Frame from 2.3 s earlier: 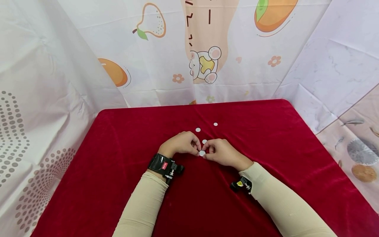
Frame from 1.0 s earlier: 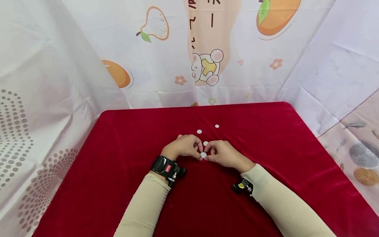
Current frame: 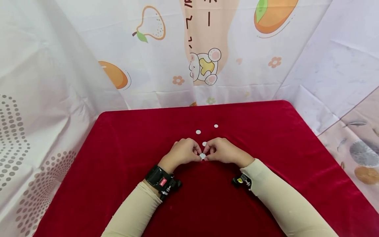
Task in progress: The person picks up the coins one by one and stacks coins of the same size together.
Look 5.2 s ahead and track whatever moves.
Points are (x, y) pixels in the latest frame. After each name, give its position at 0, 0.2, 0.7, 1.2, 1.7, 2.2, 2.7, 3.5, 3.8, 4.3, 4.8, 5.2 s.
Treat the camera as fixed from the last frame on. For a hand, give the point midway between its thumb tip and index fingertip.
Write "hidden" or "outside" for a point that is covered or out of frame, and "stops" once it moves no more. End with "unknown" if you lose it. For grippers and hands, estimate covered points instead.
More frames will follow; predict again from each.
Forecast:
large white coin: (203, 156) (203, 156) (202, 156) (202, 156) (202, 156) (202, 156) (201, 156) (193, 155) stops
left hand: (200, 159) (200, 159) (200, 159) (200, 159) (200, 159) (202, 159) (200, 159) (192, 158) stops
right hand: (204, 159) (204, 156) (207, 146) (207, 144) (207, 144) (207, 146) (207, 147) stops

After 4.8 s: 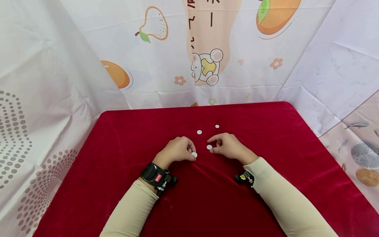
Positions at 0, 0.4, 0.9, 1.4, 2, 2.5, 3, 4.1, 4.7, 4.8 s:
medium white coin: (209, 147) (210, 148) (210, 148) (210, 147) (207, 151) stops
right hand: (208, 148) (208, 150) (209, 150) (209, 150) (206, 153) (204, 156) stops

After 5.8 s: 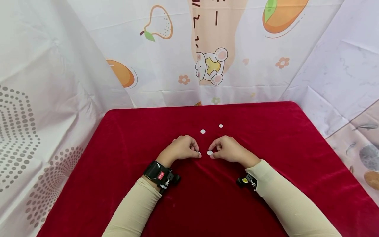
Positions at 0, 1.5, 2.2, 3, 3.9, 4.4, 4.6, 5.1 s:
left hand: (198, 156) (200, 117) (200, 125) (203, 133) stops

